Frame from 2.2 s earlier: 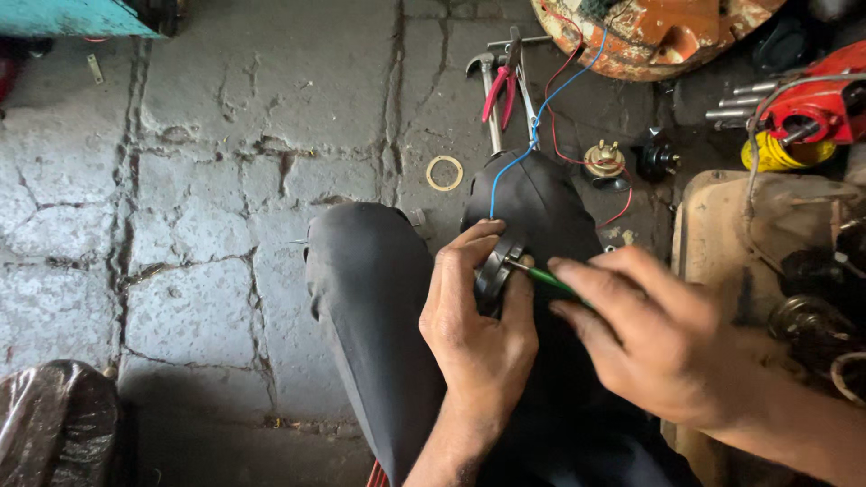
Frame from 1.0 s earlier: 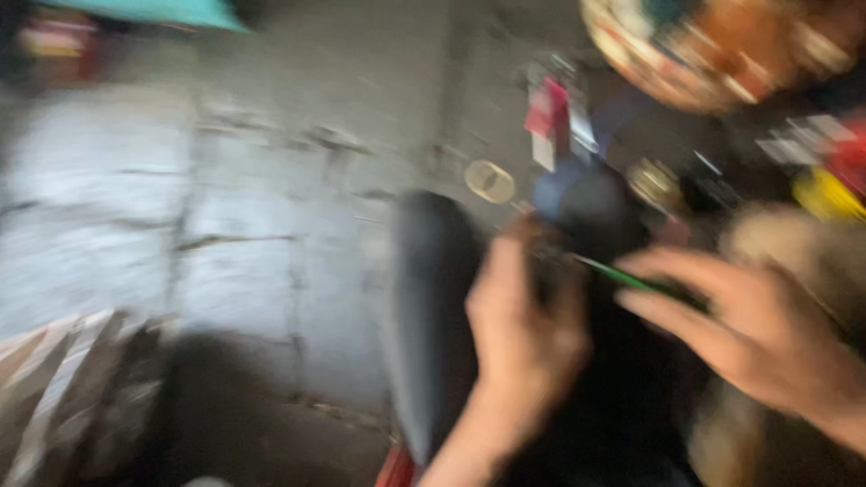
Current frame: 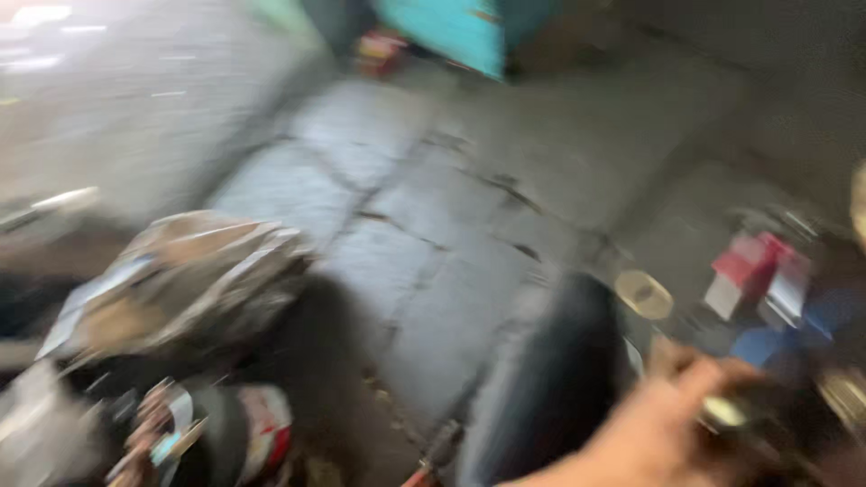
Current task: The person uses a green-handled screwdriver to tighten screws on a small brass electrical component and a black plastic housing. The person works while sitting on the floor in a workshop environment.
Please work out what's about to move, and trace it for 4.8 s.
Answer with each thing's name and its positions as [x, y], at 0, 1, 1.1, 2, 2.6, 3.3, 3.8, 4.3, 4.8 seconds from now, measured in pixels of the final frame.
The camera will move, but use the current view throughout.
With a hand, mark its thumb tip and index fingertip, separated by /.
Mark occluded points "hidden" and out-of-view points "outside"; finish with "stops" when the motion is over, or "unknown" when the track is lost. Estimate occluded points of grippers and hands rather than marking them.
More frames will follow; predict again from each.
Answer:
black and brass horn: [724, 413] [671, 455] [673, 456] [483, 428] [478, 446] [643, 416] outside outside outside
green-handled screwdriver: hidden outside outside [709, 422] [659, 375] [764, 382] outside outside [806, 481]
blue wire: [785, 335] [820, 344] [821, 344] [675, 321] [656, 332] [816, 307] outside outside outside
small metal screw: hidden hidden hidden [662, 355] [683, 365] [714, 381] hidden hidden hidden
left hand: [749, 435]/[754, 381] [708, 486]/[717, 428] outside/[719, 430] [490, 442]/[487, 420] [469, 447]/[461, 440] [666, 444]/[660, 374] outside/[734, 433] outside/[730, 432] outside/[734, 426]

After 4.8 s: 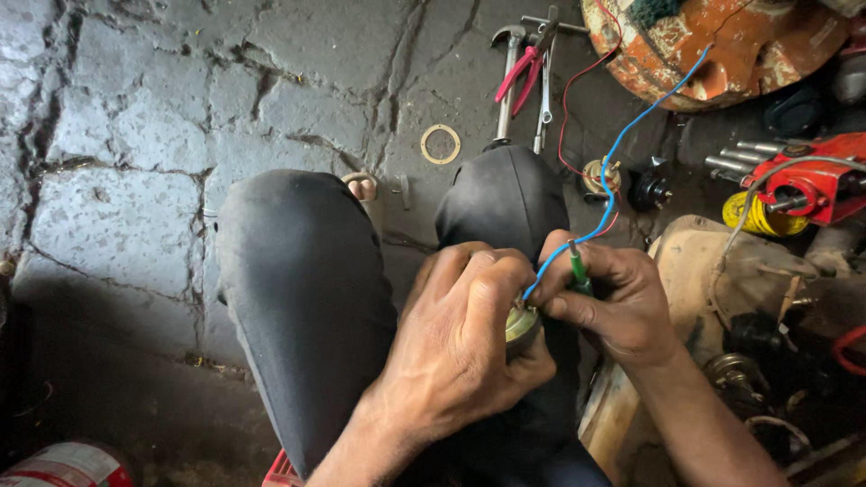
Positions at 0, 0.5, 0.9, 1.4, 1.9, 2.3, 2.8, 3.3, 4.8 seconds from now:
black and brass horn: [521, 326] [497, 306] [488, 314] [493, 321] [479, 316] [482, 318] [483, 319] [489, 316] [494, 318]
green-handled screwdriver: [579, 271] [580, 279] [589, 284] [528, 345] [523, 363] [527, 364] [530, 365] [543, 357] [548, 359]
blue wire: [605, 169] [603, 171] [588, 166] [581, 162] [568, 164] [567, 164] [575, 165] stops
left hand: [527, 325]/[520, 266] [532, 338]/[538, 302] [520, 324]/[516, 295] [520, 332]/[508, 303] [500, 320]/[491, 292] [507, 316]/[492, 295] [505, 316]/[494, 295] [508, 318]/[501, 296] [511, 320]/[504, 300]
right hand: [550, 313]/[549, 305] [547, 318]/[546, 293] [548, 307]/[537, 287] [543, 374]/[533, 350] [523, 375]/[534, 355] [521, 368]/[537, 354] [525, 369]/[534, 353] [546, 364]/[551, 349] [536, 363]/[538, 338]

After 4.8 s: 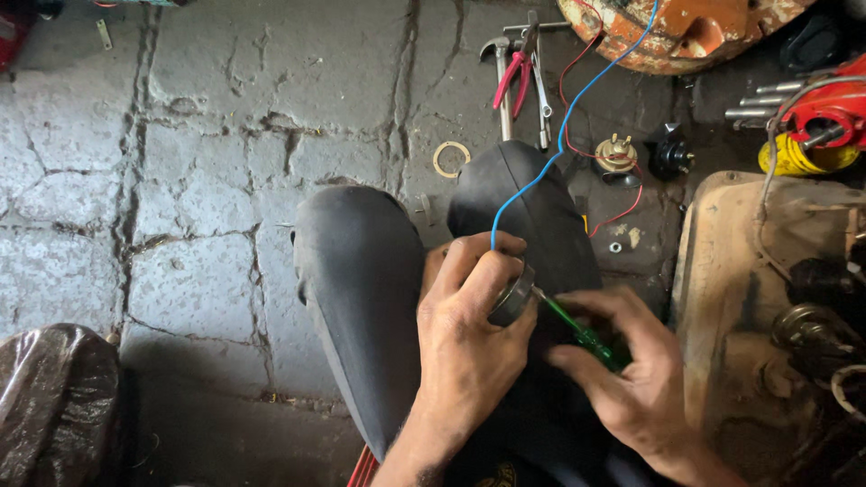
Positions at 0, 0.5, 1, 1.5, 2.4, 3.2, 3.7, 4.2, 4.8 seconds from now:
green-handled screwdriver: [583, 333] [583, 333] [578, 326] [558, 311] [554, 309] [553, 316] [572, 327] [559, 323] [562, 322]
left hand: [529, 294]/[516, 274] [528, 295]/[515, 272] [527, 297]/[513, 273] [523, 293]/[510, 271] [522, 295]/[508, 263] [522, 298]/[512, 259] [518, 296]/[510, 256] stops
right hand: [572, 339]/[570, 314] [566, 335]/[581, 320] [567, 327]/[576, 314] [575, 322]/[561, 319] [573, 322]/[556, 318] [554, 334]/[555, 304] [562, 326]/[561, 302] [559, 331]/[550, 307] [581, 313]/[543, 316]

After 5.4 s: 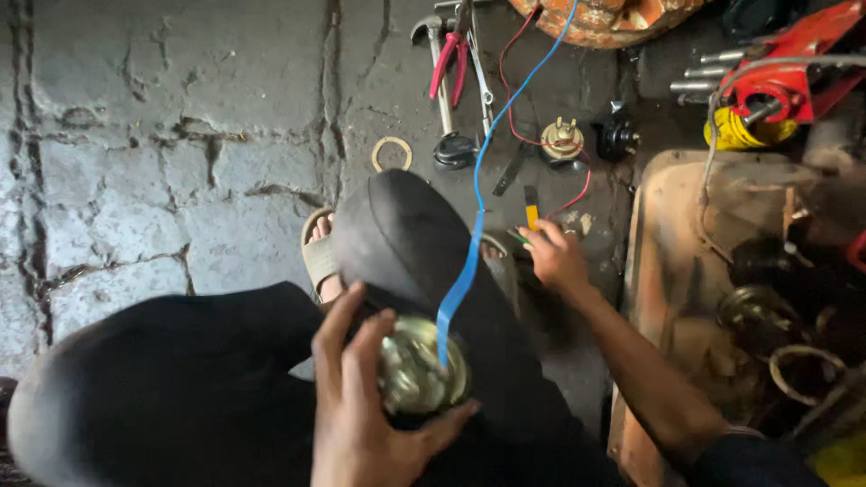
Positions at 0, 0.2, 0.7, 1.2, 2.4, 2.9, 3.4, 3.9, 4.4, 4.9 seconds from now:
black and brass horn: [417, 367] [419, 359] [427, 333] [452, 330] [455, 345] [453, 347] [450, 347] [386, 361] [308, 298] [308, 320]
green-handled screwdriver: [520, 238] [507, 228] [616, 245] [588, 385] [559, 390] [556, 389] [551, 378] [609, 409] hidden hidden
blue wire: [479, 203] [508, 187] [489, 163] [514, 170] [518, 194] [515, 197] [513, 198] [494, 206] [477, 186] [466, 185]
red wire: [514, 134] [514, 134] [483, 137] [457, 153] [481, 153] [487, 151] [492, 149] [500, 76] stops
left hand: [462, 409]/[386, 319] [467, 389]/[393, 317] [488, 375]/[409, 283] [502, 364]/[433, 283] [497, 388]/[441, 300] [495, 384]/[440, 306] [497, 385]/[437, 304] [422, 419]/[390, 314] [334, 367]/[321, 254] [327, 384]/[315, 275]
right hand: [516, 234]/[509, 216] [514, 223]/[509, 216] [571, 233]/[565, 223] [535, 310]/[530, 307] [529, 317]/[512, 317] [520, 315]/[506, 314] [521, 313]/[507, 312] [503, 405]/[488, 384] outside outside

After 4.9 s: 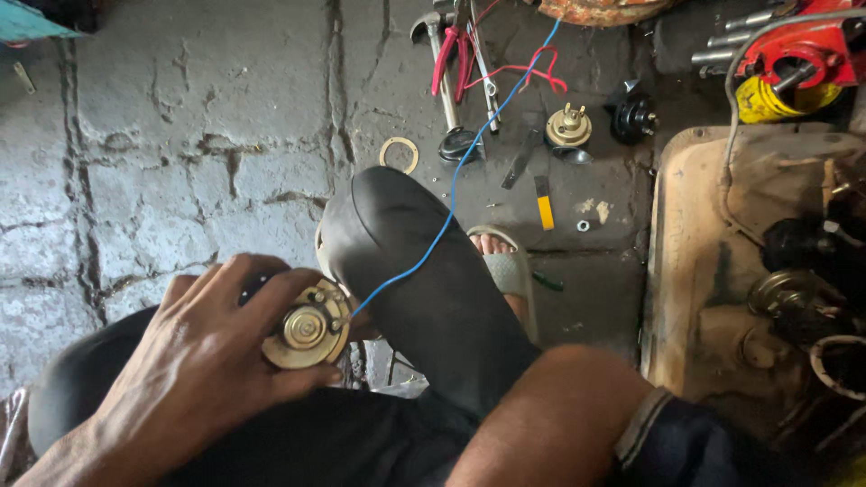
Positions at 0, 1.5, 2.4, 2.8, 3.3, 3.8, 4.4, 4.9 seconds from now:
black and brass horn: [303, 319] [338, 368] [353, 314] [338, 319] [346, 288] [398, 281] [412, 279] [403, 282]
green-handled screwdriver: hidden [402, 329] [502, 207] [498, 207] [531, 233] [494, 361] [483, 356] [566, 359]
blue wire: [455, 180] [442, 169] [404, 139] [419, 138] [413, 122] [409, 135] [403, 144] [401, 143]
left hand: [324, 380]/[309, 276] [286, 341]/[268, 299] [307, 330]/[296, 309] [282, 300]/[318, 264] [324, 293]/[320, 267] [389, 281]/[368, 252] [398, 278]/[380, 246] [379, 276]/[372, 249]
right hand: outside [368, 339]/[342, 289] [497, 207]/[488, 193] [491, 205]/[489, 198] [488, 232]/[487, 233] [472, 297]/[438, 281] [466, 300]/[439, 277] [509, 326]/[518, 295]

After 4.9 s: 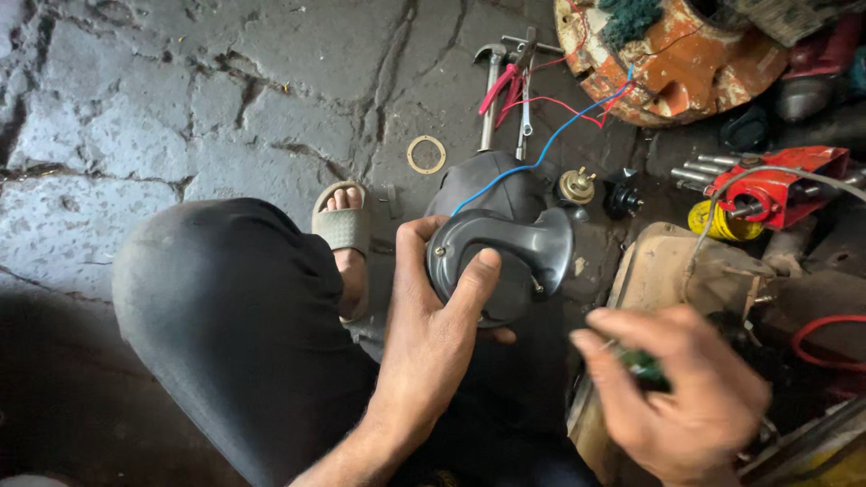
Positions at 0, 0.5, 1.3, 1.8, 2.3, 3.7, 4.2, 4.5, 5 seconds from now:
green-handled screwdriver: [640, 363] [559, 355] [555, 331] [550, 326] [544, 346] [657, 275] [643, 263] [635, 266] [623, 266]
left hand: [490, 252]/[458, 228] [498, 258]/[461, 228] [506, 259]/[468, 226] [509, 262]/[468, 227] [501, 261]/[463, 229] [503, 250]/[465, 221] stops
right hand: [581, 327]/[610, 301] [553, 308]/[554, 286] [554, 303]/[557, 277] [553, 295]/[557, 277] [556, 315]/[547, 281] [698, 268]/[720, 246] [661, 244]/[683, 214] [650, 252]/[674, 205] [633, 260]/[653, 201]

